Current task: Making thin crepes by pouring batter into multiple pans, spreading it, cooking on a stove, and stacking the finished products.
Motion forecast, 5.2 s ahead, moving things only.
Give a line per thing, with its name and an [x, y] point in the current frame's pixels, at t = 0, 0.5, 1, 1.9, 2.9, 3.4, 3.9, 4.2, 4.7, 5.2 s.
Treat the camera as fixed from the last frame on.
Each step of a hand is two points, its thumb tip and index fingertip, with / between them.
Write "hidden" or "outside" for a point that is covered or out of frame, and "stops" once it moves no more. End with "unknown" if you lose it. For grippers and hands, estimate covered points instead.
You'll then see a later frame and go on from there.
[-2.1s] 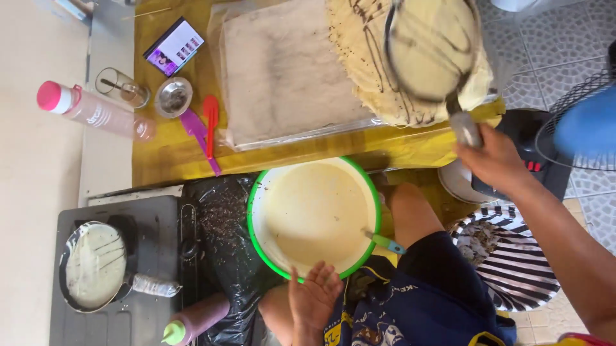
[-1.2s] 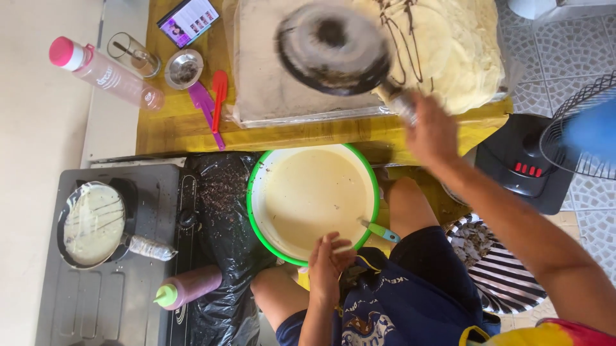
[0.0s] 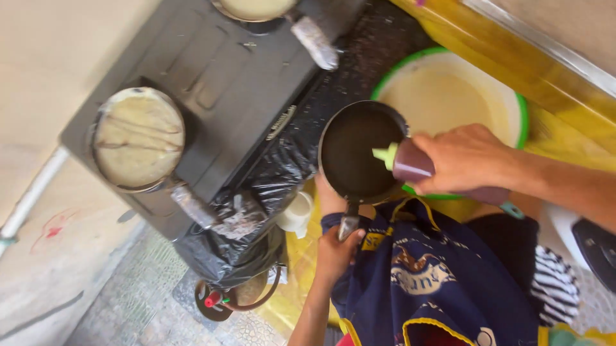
black frying pan with wrapped handle: [364, 152] [435, 148] [302, 112] [422, 138] [220, 117] [317, 62] [458, 74] [590, 212] outside [391, 98]
chocolate squeeze bottle with green cap: [438, 170] [518, 168] [422, 101] [498, 130] hidden hidden [290, 127] stops
red spatula: outside outside outside outside outside outside [606, 106] [604, 273] [590, 320] [467, 77]
left hand: [362, 232]/[350, 244] [409, 223]/[391, 234] [330, 211]/[324, 223] [402, 219]/[383, 229] [303, 201]/[265, 202] [353, 140]/[318, 133] [425, 169]/[405, 161] [501, 240]/[477, 231] [538, 276]/[510, 264] [388, 195]/[381, 212]
right hand: [411, 188]/[419, 143] [494, 187]/[507, 156] [404, 124]/[423, 74] [457, 144]/[477, 116] [326, 142]/[322, 101] outside [600, 145]/outside [608, 303]/outside [562, 333]/[568, 329] [474, 112]/[469, 89]

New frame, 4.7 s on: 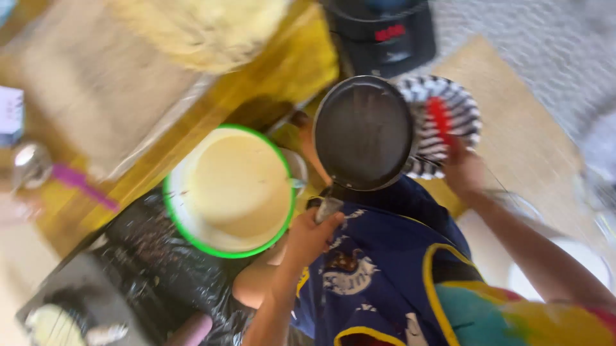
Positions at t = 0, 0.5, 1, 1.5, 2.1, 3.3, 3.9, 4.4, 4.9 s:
black frying pan with wrapped handle: [364, 134] [172, 272] [177, 273] [211, 243] [204, 229] [197, 207] [227, 201] [227, 188] [220, 197]
red spatula: [441, 121] [178, 197] [107, 192] stops
ladle with green handle: [291, 186] [291, 186] [291, 186] [259, 170] [233, 198] [187, 228] [224, 172] [201, 194] [197, 173]
left hand: [341, 217]/[328, 232] [244, 308]/[257, 319] [238, 311]/[249, 315] [261, 286]/[272, 302] [236, 269]/[246, 286] [231, 254]/[251, 258] [262, 260]/[269, 271] [276, 255]/[283, 261] [267, 261]/[273, 269]
right hand: [445, 153]/[445, 141] [206, 198]/[188, 195] [189, 214]/[198, 206] [283, 152]/[283, 154] [276, 167]/[256, 161] [233, 196]/[215, 199] [280, 161]/[254, 151] [258, 166]/[231, 174] [249, 152]/[227, 160]

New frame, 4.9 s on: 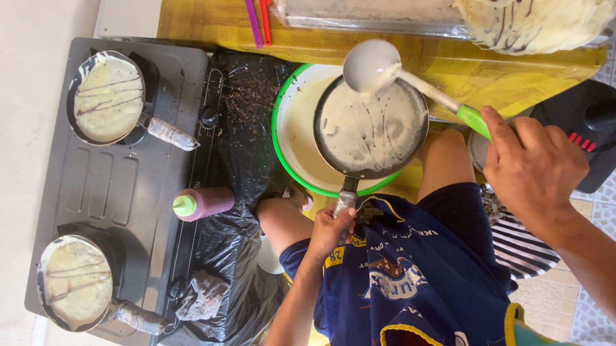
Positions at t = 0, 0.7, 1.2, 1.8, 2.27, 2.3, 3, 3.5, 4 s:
black frying pan with wrapped handle: [371, 125] [315, 122] [326, 101] [323, 132] [231, 126] [206, 134] outside hidden hidden
black frying pan with wrapped handle: [76, 283] [76, 283] [76, 283] [76, 283] [57, 294] [43, 302] [220, 138] outside outside
ladle with green handle: [431, 93] [393, 160] [389, 174] [400, 177] stops
thin crepe with chocolate stripes: [77, 283] [77, 283] [77, 283] [77, 283] [53, 297] [38, 305] [215, 140] outside hidden
left hand: [355, 210]/[348, 220] [302, 207]/[285, 218] [309, 198]/[296, 208] [334, 197]/[326, 206] [295, 201]/[298, 205] [281, 206]/[285, 210] [134, 313]/[156, 297] [286, 235]/[310, 241] [302, 217]/[320, 222]
right hand: [507, 122]/[482, 110] [426, 177]/[422, 175] [406, 184]/[400, 177] [277, 262]/[269, 251] [101, 340]/[123, 330] [92, 345]/[116, 336] [320, 181]/[301, 187] [504, 112]/[492, 98] [579, 54]/[598, 10]

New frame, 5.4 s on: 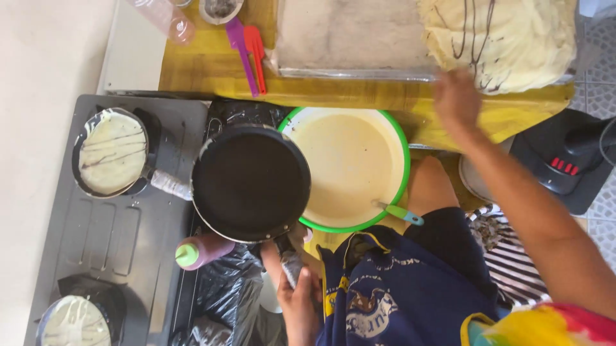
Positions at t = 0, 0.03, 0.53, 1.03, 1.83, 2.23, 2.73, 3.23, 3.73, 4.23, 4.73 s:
black frying pan with wrapped handle: [251, 183] [254, 186] [271, 177] [92, 295] [323, 211] [321, 206] [85, 317] [216, 227] [357, 179] [308, 202] [300, 195]
chocolate squeeze bottle with green cap: [205, 249] [205, 249] [205, 249] [205, 249] [360, 185] [397, 194] [222, 229] [212, 237] [203, 245] stops
ladle with green handle: [390, 209] [390, 209] [390, 209] [390, 209] [390, 209] [390, 209] [390, 209] [390, 209] [390, 209] [389, 204] [407, 163]
thin crepe with chocolate stripes: [486, 40] [486, 40] [489, 41] [489, 50] [488, 65] stops
left hand: [305, 268]/[307, 275] [306, 268]/[308, 275] [315, 266]/[319, 269] outside [334, 276]/[337, 291] [333, 272]/[332, 290] outside [272, 322]/[281, 336] [344, 273]/[342, 297] [314, 279]/[316, 299] [304, 265]/[299, 288]
right hand: [440, 83]/[436, 75] [446, 76]/[446, 67] [480, 55]/[479, 54] [247, 263]/[224, 215] [360, 214]/[349, 181] [379, 213]/[380, 179] [229, 249]/[212, 217] [273, 174]/[269, 160] [535, 234]/[535, 215] [406, 216]/[402, 199] [454, 172]/[449, 163]

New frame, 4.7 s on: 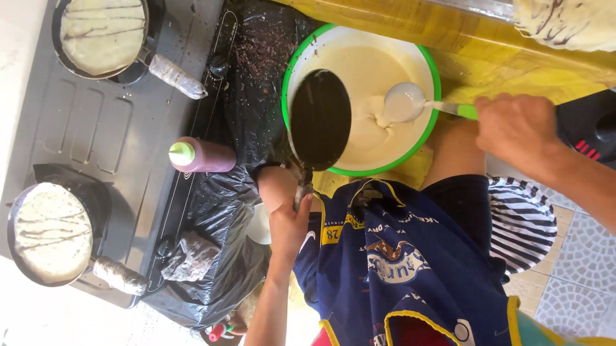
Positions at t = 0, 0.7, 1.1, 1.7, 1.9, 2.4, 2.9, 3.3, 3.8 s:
black frying pan with wrapped handle: [320, 120] [320, 96] [324, 95] [380, 98] [388, 116] [415, 103] [417, 95] [401, 101] [348, 99]
ladle with green handle: [443, 107] [406, 96] [398, 83] [416, 99] [429, 104] [464, 96] [482, 100] [496, 83] [416, 141]
left hand: [308, 196]/[298, 218] [303, 159]/[306, 178] [320, 182]/[332, 192] [341, 147]/[345, 169] [354, 155]/[345, 178] [365, 182]/[357, 200] [367, 183]/[362, 199] [354, 182]/[349, 199] [309, 185]/[292, 198]
right hand: [492, 125]/[487, 116] [476, 126]/[457, 103] [478, 112]/[456, 91] [485, 141]/[472, 110] [486, 147]/[480, 115] [532, 151]/[523, 115] [558, 163]/[539, 127] [550, 147]/[556, 111] [442, 153]/[434, 142]

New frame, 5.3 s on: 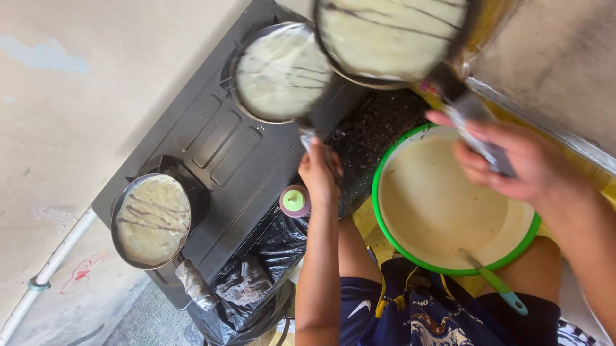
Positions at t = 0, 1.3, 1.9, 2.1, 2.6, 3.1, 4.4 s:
black frying pan with wrapped handle: [282, 73] [269, 92] [269, 92] [269, 92] [269, 92] [269, 92] hidden
black frying pan with wrapped handle: [393, 19] outside [248, 205] [216, 249] [354, 235] [437, 244] [357, 225]
chocolate squeeze bottle with green cap: [295, 202] [295, 202] [301, 204] [303, 205] [436, 299] [524, 285] [427, 291]
left hand: [316, 142]/[330, 153] [425, 241]/[431, 244] [335, 308]/[334, 305] [281, 338]/[288, 342] [354, 320]/[345, 332] [412, 318]/[398, 325] [368, 315]/[361, 326]
right hand: [470, 130]/[430, 120] outside [355, 249]/[357, 242] [300, 235]/[316, 184] [407, 305]/[424, 264] [496, 295]/[504, 259] [391, 285]/[410, 250]

